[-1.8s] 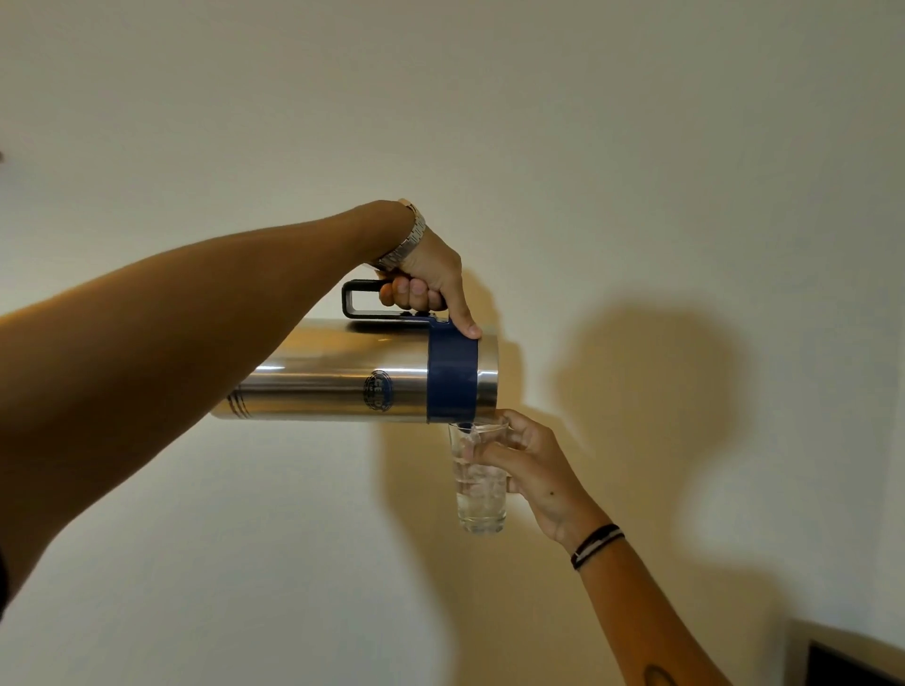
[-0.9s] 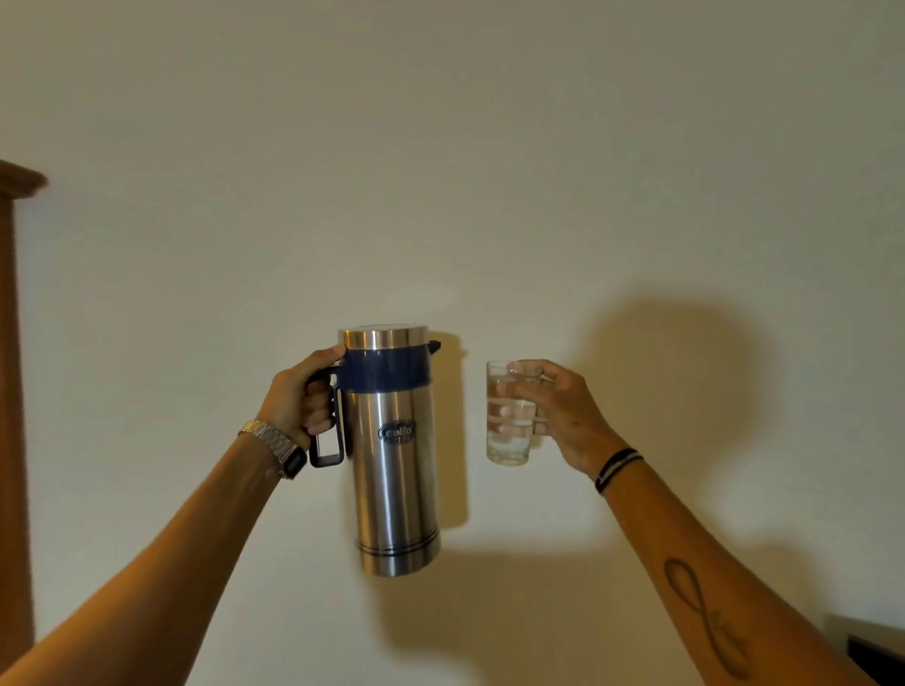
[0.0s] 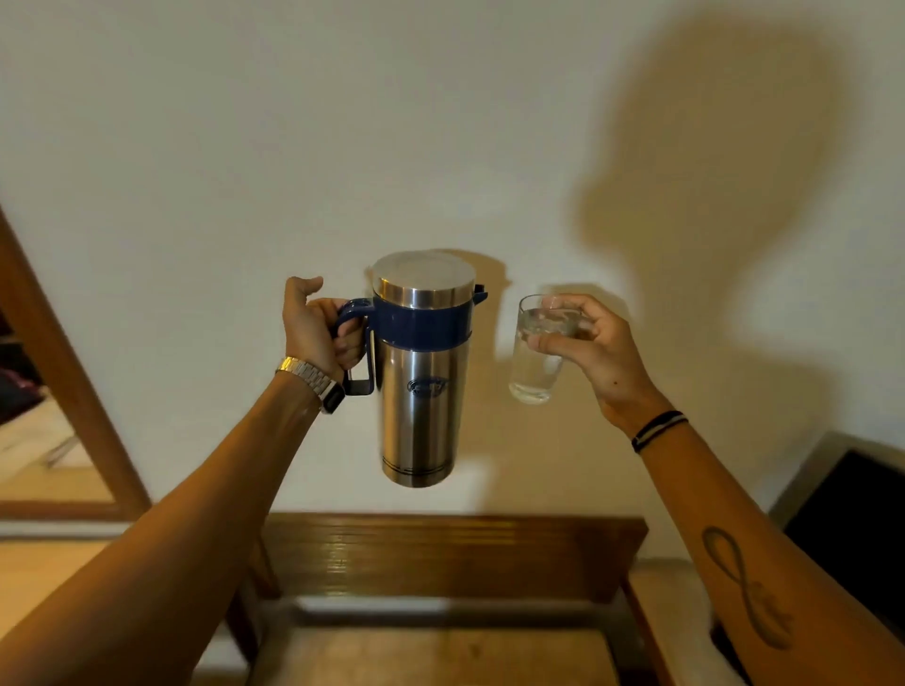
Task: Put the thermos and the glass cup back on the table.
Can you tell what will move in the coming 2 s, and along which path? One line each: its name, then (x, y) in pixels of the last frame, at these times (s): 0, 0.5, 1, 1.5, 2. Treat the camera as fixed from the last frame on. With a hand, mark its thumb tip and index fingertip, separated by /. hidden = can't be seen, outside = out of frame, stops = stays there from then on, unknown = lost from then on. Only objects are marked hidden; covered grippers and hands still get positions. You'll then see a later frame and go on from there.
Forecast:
steel thermos with blue band: (421, 368) (403, 600) outside outside outside
clear glass cup: (539, 348) (500, 608) outside outside outside
left hand: (317, 291)/(343, 333) (334, 573)/(359, 589) outside outside outside
right hand: (528, 354)/(543, 317) (490, 636)/(503, 589) outside outside outside

